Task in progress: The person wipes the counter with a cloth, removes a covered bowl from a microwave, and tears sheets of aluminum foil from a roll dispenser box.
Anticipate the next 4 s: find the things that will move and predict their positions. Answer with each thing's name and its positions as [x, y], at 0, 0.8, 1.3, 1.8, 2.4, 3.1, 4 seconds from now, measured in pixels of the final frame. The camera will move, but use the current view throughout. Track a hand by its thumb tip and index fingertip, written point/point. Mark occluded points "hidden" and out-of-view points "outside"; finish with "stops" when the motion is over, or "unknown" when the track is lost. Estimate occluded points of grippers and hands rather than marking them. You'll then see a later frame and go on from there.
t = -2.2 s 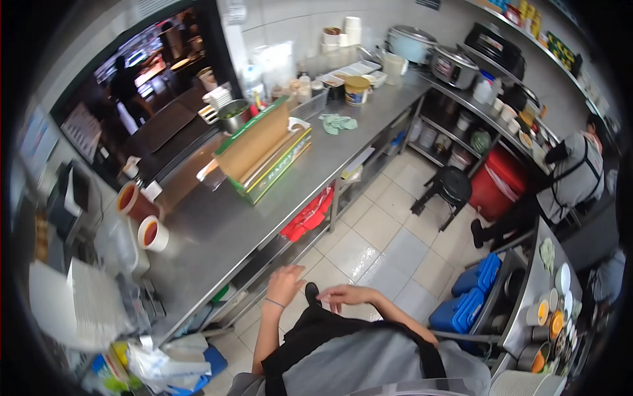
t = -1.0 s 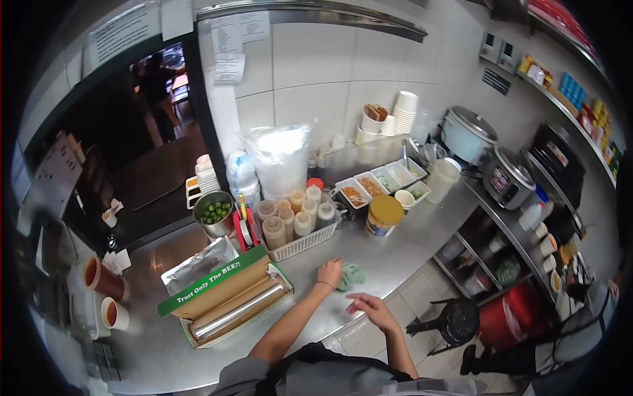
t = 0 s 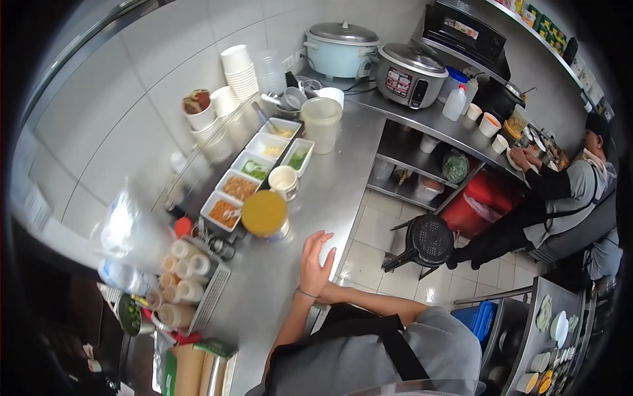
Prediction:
green cleaning cloth: [319, 217] [348, 118] [340, 156] [344, 176] [313, 309] [238, 326] [238, 326]
left hand: [331, 249]/[327, 234] [361, 236]/[343, 213] [360, 235]/[342, 215] [375, 246]/[356, 221] [303, 325]/[298, 333] outside outside
right hand: [308, 282]/[301, 270] [353, 123]/[350, 116] [349, 140]/[341, 136] [346, 168]/[338, 163] [304, 311]/[291, 315] outside [260, 393]/[265, 394]

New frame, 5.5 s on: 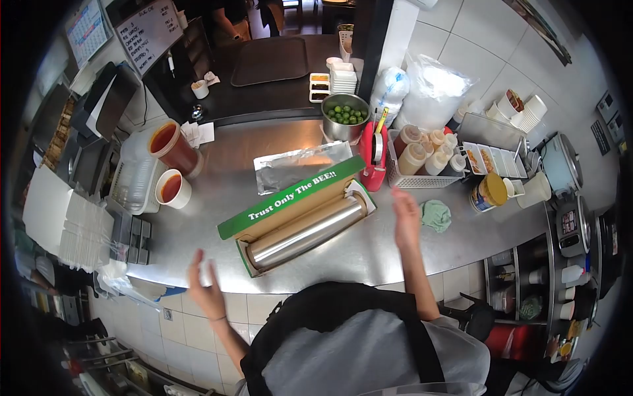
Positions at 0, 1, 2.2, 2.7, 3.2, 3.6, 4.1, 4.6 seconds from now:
green roll dispenser box: [300, 220] [300, 220] [300, 220] [298, 219] [300, 219] [298, 219] [300, 219] [321, 216]
left hand: [212, 264]/[199, 252] [276, 376]/[202, 376] [297, 259]/[295, 241] [285, 266]/[280, 262] [287, 268]/[280, 260] [288, 268]/[279, 261] [290, 270]/[281, 257] [311, 253]/[313, 231]
right hand: [403, 193]/[391, 191] [433, 187]/[431, 182] [385, 224]/[380, 203] [360, 231]/[362, 223] [445, 206]/[452, 209] [441, 208]/[450, 211] [448, 211]/[446, 204] [471, 247]/[475, 243]

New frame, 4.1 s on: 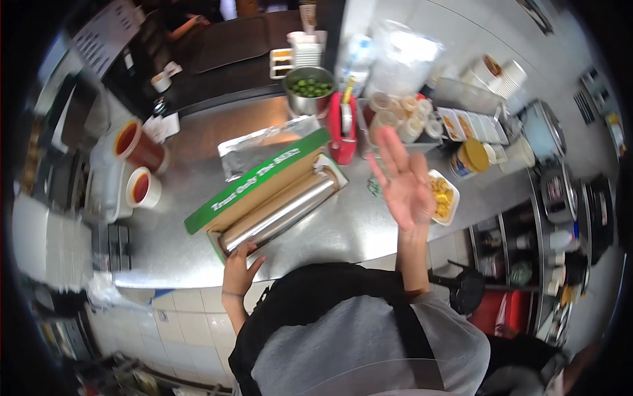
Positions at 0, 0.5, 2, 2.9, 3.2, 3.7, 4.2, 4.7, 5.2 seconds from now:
green roll dispenser box: [269, 201] [286, 197] [261, 204] [261, 204] [261, 204] [265, 198] [259, 197] [259, 201] [262, 203]
white square dish of fried food: [442, 198] [442, 198] [228, 74] [209, 77] stops
left hand: [264, 257]/[253, 244] [280, 238]/[279, 214] [298, 269]/[305, 259] [288, 261]/[294, 257] [267, 246]/[265, 252] [261, 254]/[248, 237] [247, 255]/[248, 255] [246, 258]/[246, 256] [253, 258]/[247, 246]
right hand: [423, 182]/[420, 174] [454, 216]/[458, 211] [259, 69]/[258, 67] [232, 83]/[229, 80] [336, 123]/[333, 126] [326, 214]/[317, 199] [338, 202]/[325, 197] [330, 200]/[322, 199] [325, 202]/[314, 188]

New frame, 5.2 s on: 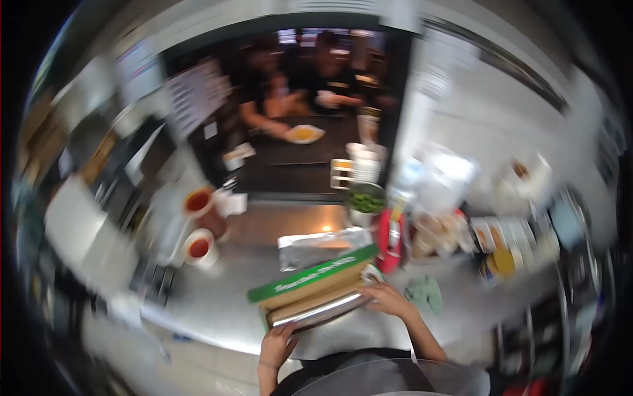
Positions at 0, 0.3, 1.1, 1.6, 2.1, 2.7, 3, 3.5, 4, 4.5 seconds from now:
green roll dispenser box: [316, 295] [340, 298] [373, 310] [373, 310] hidden hidden hidden hidden hidden hidden
left hand: [298, 336]/[296, 326] [326, 339]/[327, 335] [389, 361]/[396, 355] outside/[387, 391] outside [524, 385]/[526, 381] [561, 328]/[565, 322] [580, 308]/[582, 306] [598, 280]/[599, 278] unknown
right hand: [367, 302]/[360, 290] [343, 323]/[337, 313] [386, 339]/[385, 345] [358, 373]/[358, 368] outside/[441, 394] [509, 371]/[509, 368] [552, 331]/[552, 329] unknown

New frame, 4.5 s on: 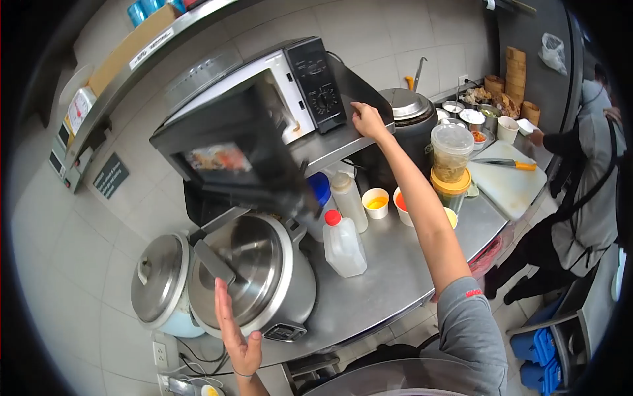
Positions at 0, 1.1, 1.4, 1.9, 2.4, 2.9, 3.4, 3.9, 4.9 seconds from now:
black microwave door: [235, 158] [235, 158] [235, 158] [235, 158] [235, 158] [235, 158] [235, 158] [235, 158] [165, 225]
beige clay pot: hidden [218, 152] [234, 129] [241, 127] [240, 131] [266, 164] [326, 340] outside outside
beige ceramic pot lid with knob: hidden [212, 138] [226, 115] [232, 115] [229, 117] [250, 143] [305, 322] outside outside
round white plate: hidden [204, 169] [239, 140] [246, 135] [247, 141] [278, 180] [334, 358] outside outside
left hand: [261, 329]/[219, 286] [263, 134]/[206, 120] [206, 125]/[199, 141] [211, 126]/[212, 127] [207, 134]/[209, 132] [226, 170]/[229, 161] [283, 336]/[279, 314] outside outside
right hand: [353, 112]/[352, 103] [294, 136]/[291, 131] [253, 109]/[256, 111] [255, 98]/[255, 101] [252, 98]/[254, 102] [285, 113]/[282, 117] [356, 274]/[339, 267] outside [192, 347]/[164, 342]

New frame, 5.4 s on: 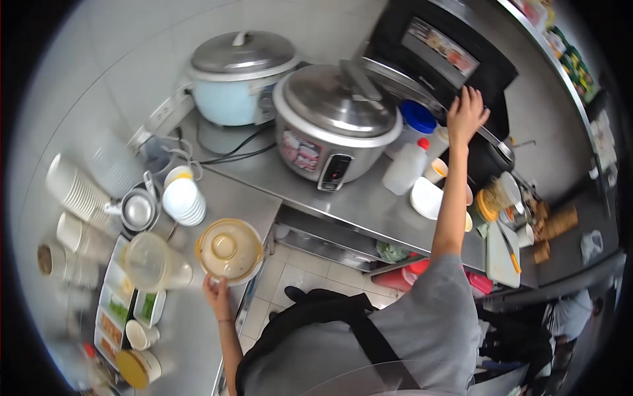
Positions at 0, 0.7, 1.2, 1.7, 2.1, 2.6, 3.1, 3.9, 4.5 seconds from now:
beige ceramic pot lid with knob: [228, 248] [227, 249] [226, 250] [235, 226] [244, 226] [233, 240] [241, 237] [233, 241] [232, 246]
left hand: [221, 277]/[210, 271] [201, 281]/[192, 274] [193, 281]/[189, 273] [197, 262]/[195, 256] [202, 247]/[200, 250] outside [199, 253]/[194, 250] [225, 340]/[207, 332] [203, 266]/[196, 262]
right hand: [458, 96]/[465, 86] [457, 64]/[465, 68] [222, 265]/[207, 241] [227, 236]/[218, 216] [237, 233]/[228, 212] [227, 249]/[215, 229] [237, 247]/[225, 226] [228, 248]/[215, 229] [227, 256]/[214, 236]

